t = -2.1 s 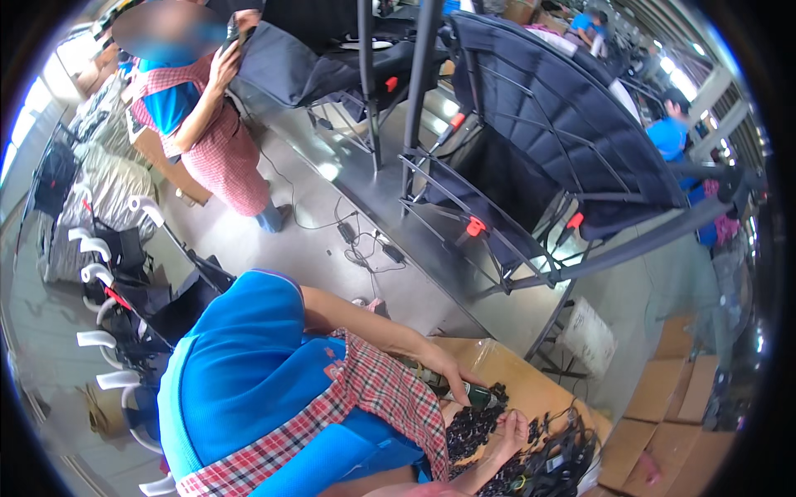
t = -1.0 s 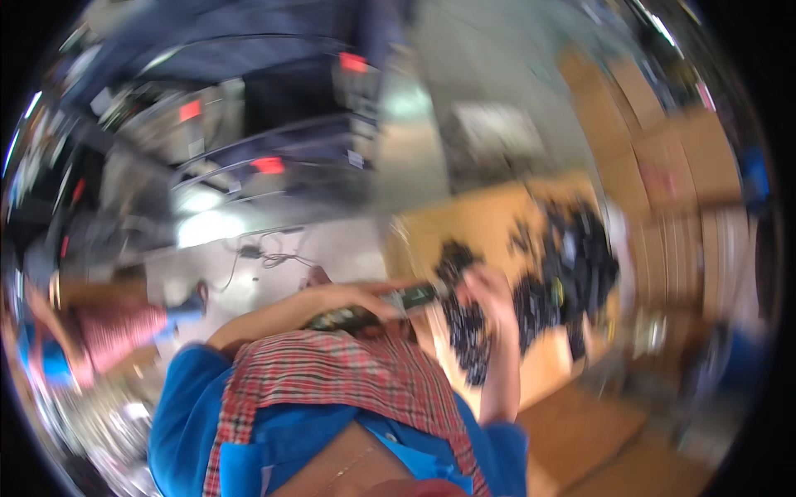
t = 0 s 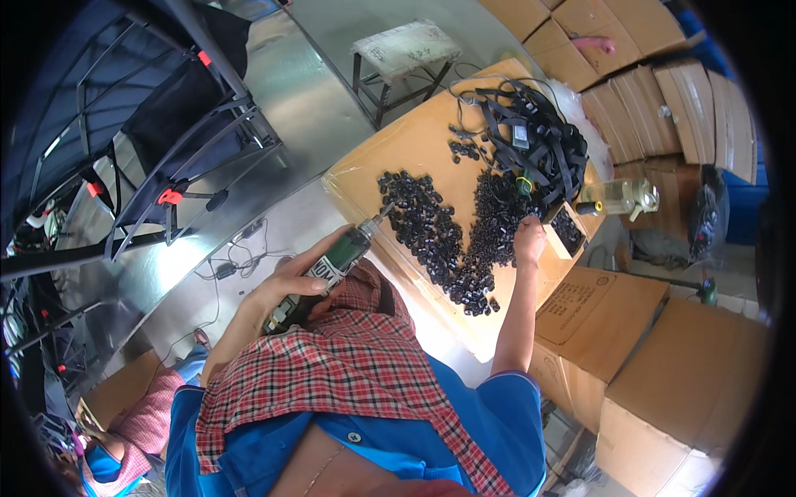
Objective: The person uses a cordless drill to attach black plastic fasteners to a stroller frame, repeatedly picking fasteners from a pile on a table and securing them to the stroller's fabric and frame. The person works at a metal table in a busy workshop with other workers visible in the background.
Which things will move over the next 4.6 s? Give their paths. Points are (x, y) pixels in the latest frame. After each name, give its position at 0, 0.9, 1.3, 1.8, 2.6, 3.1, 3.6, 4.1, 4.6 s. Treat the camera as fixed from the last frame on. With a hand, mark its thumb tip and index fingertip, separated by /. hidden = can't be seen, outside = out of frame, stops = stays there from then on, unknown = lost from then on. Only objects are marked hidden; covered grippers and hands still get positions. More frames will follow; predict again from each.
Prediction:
green electric screwdriver: (326, 270) (142, 309) (111, 315) (111, 308) (113, 239) (113, 226) (116, 222) (115, 225) (116, 213)
black stroller with grey frame: (112, 124) (112, 124) (112, 124) (146, 78) (144, 94) (135, 97) (130, 95) (131, 104) (127, 91)
small black plastic fastener: (530, 217) (147, 157) (98, 207) (73, 219) (105, 159) (102, 158) (102, 158) hidden hidden
left hand: (322, 289)/(346, 228) (138, 342)/(144, 243) (107, 341)/(108, 258) (105, 334)/(104, 252) (110, 231)/(103, 215) (114, 216)/(103, 205) (119, 210)/(106, 204) (123, 219)/(100, 206) (117, 207)/(102, 190)
right hand: (523, 225)/(522, 223) (155, 161)/(142, 150) (105, 207)/(90, 204) (101, 172)/(124, 158) (108, 163)/(109, 156) (103, 157)/(109, 159) (103, 157)/(108, 157) (102, 166)/(110, 168) (107, 154)/(114, 156)

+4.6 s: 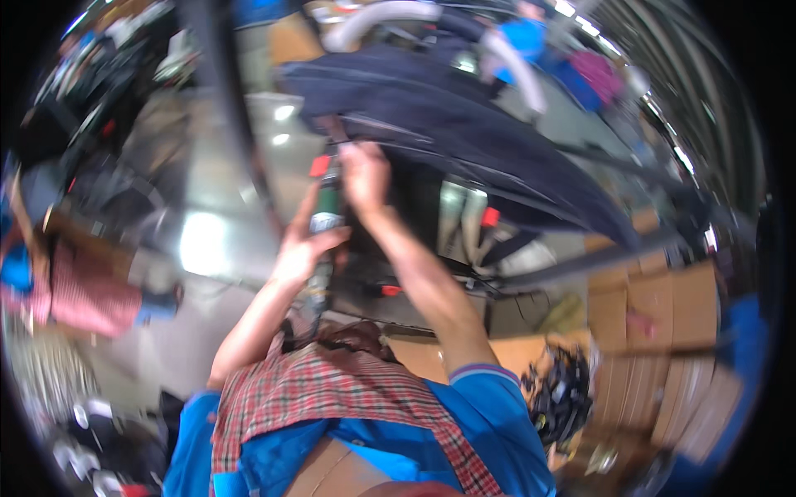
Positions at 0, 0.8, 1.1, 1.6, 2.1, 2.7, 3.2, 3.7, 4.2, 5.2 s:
green electric screwdriver: (325, 226) (307, 299) (293, 328) (358, 366) (424, 424) (450, 431) (445, 433) (440, 442) (444, 450) (453, 453)
black stroller with grey frame: (429, 149) (439, 144) (425, 174) stops
left hand: (344, 234)/(322, 180) (328, 317)/(326, 240) (299, 351)/(327, 283) (374, 380)/(378, 344) (449, 438)/(446, 403) (463, 453)/(474, 409) (453, 457)/(469, 412) (443, 464)/(468, 420) (445, 471)/(466, 430) (457, 474)/(473, 432)
right hand: (345, 150)/(344, 157) (349, 143)/(361, 137) (377, 179)/(379, 171) (457, 373)/(464, 365) (490, 425)/(492, 424) (493, 408)/(489, 405) (500, 407)/(495, 405) (493, 415)/(484, 413) (496, 429)/(491, 424) (501, 427)/(499, 422)

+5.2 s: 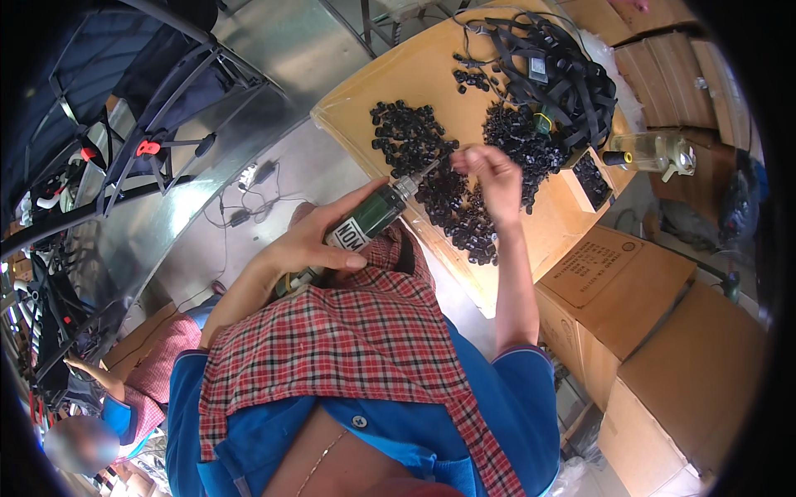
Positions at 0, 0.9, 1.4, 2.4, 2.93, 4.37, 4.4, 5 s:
green electric screwdriver: (350, 235) (343, 235) (328, 226) (132, 230) (134, 190) (163, 79) (164, 79) (169, 76)
black stroller with grey frame: (106, 87) (106, 87) (106, 87) (106, 87) (119, 68) (125, 68) stops
small black plastic fastener: hidden (512, 158) (423, 119) (116, 125) (124, 91) (184, 13) stops
left hand: (365, 265)/(383, 184) (356, 264)/(372, 186) (340, 256)/(356, 171) (125, 254)/(137, 164) (127, 204)/(136, 138) (171, 65)/(160, 54) (172, 64)/(159, 53) (177, 61)/(163, 56)
right hand: (467, 153)/(461, 148) (509, 162)/(516, 153) (424, 129)/(423, 110) outside/(171, 3) outside (173, 21)/(172, 9) (173, 20)/(171, 8) (193, 9)/(188, 1)

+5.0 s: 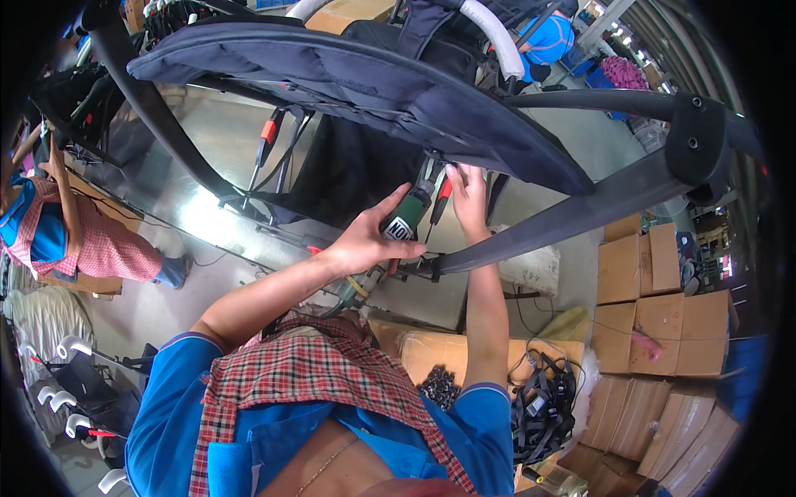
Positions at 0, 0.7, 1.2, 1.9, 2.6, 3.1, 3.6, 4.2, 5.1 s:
green electric screwdriver: (397, 230) (403, 229) (334, 263) (245, 169) (226, 188) (181, 308) (330, 378) (370, 438) (368, 441)
black stroller with grey frame: (373, 130) (373, 122) (376, 124) (374, 117) (356, 156) (342, 199) stops
left hand: (422, 251)/(406, 191) (419, 242)/(414, 190) (342, 274)/(372, 212) (283, 123)/(284, 146) (272, 151)/(273, 160) (202, 279)/(209, 292) (340, 400)/(354, 366) (366, 463)/(407, 422) (363, 467)/(403, 427)
right hand: (448, 169)/(452, 153) (451, 163)/(452, 158) (459, 177)/(466, 162) (466, 184)/(456, 186) (455, 187)/(447, 191) (511, 377)/(504, 371) (465, 423)/(465, 423) (445, 438)/(440, 430) (468, 441)/(466, 439)

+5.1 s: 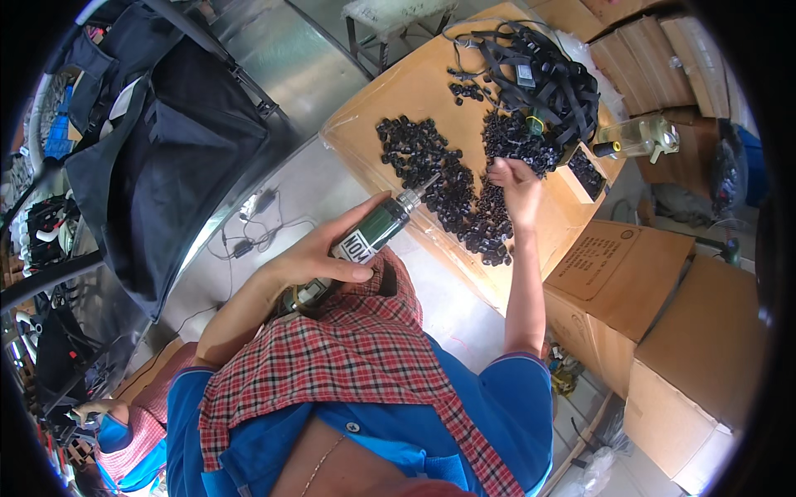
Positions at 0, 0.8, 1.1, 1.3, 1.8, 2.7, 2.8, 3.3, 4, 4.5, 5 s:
green electric screwdriver: (354, 247) (274, 272) (202, 300) (156, 329) (98, 356) (71, 337) (64, 336) (47, 323) (43, 325) (201, 313) (226, 315)
black stroller with grey frame: (155, 137) (155, 137) (155, 137) (155, 137) (142, 121) hidden (17, 316) hidden hidden (46, 205) (110, 188)
small black plastic fastener: (493, 163) (418, 77) (246, 90) (117, 182) (51, 277) (15, 272) hidden hidden hidden hidden hidden
left hand: (371, 278)/(386, 201) (286, 322)/(303, 176) (220, 357)/(201, 197) (178, 381)/(141, 241) (115, 391)/(78, 305) (77, 367)/(52, 280) (69, 364)/(43, 279) (53, 351)/(21, 268) (43, 356)/(20, 262) (178, 306)/(190, 299) (206, 304)/(217, 298)
right hand: (498, 161)/(496, 162) (431, 70)/(411, 56) (256, 73)/(224, 86) (114, 174)/(107, 169) (147, 30)/(158, 18) unknown

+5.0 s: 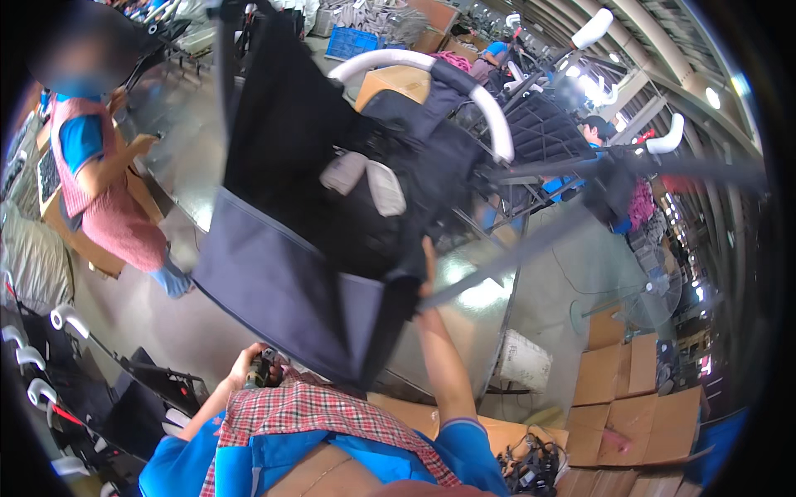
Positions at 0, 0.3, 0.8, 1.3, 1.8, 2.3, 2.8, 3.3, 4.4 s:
green electric screwdriver: (261, 369) (244, 336) (304, 313) (323, 311) (303, 318) (292, 356) (398, 430) (437, 471) (432, 479)
black stroller with grey frame: (361, 199) (250, 120) (201, 101) (201, 101) (201, 101) hidden hidden hidden hidden
black stroller with grey frame: (545, 143) (545, 143) (545, 143) (523, 142) (496, 196) (469, 259) (476, 276) stops
left hand: (263, 342)/(275, 356) (247, 317)/(256, 317) (322, 299)/(323, 303) (341, 291)/(339, 303) (329, 302)/(333, 304) (317, 354)/(324, 352) (413, 437)/(414, 424) (448, 484)/(451, 463) (437, 495)/(446, 471)
right hand: (424, 240)/(409, 229) (299, 178)/(298, 189) (439, 233)/(435, 236) (509, 183)/(501, 191) (451, 271)/(444, 275) (415, 345)/(427, 335) (461, 492)/(466, 492) (472, 490)/(471, 488) outside

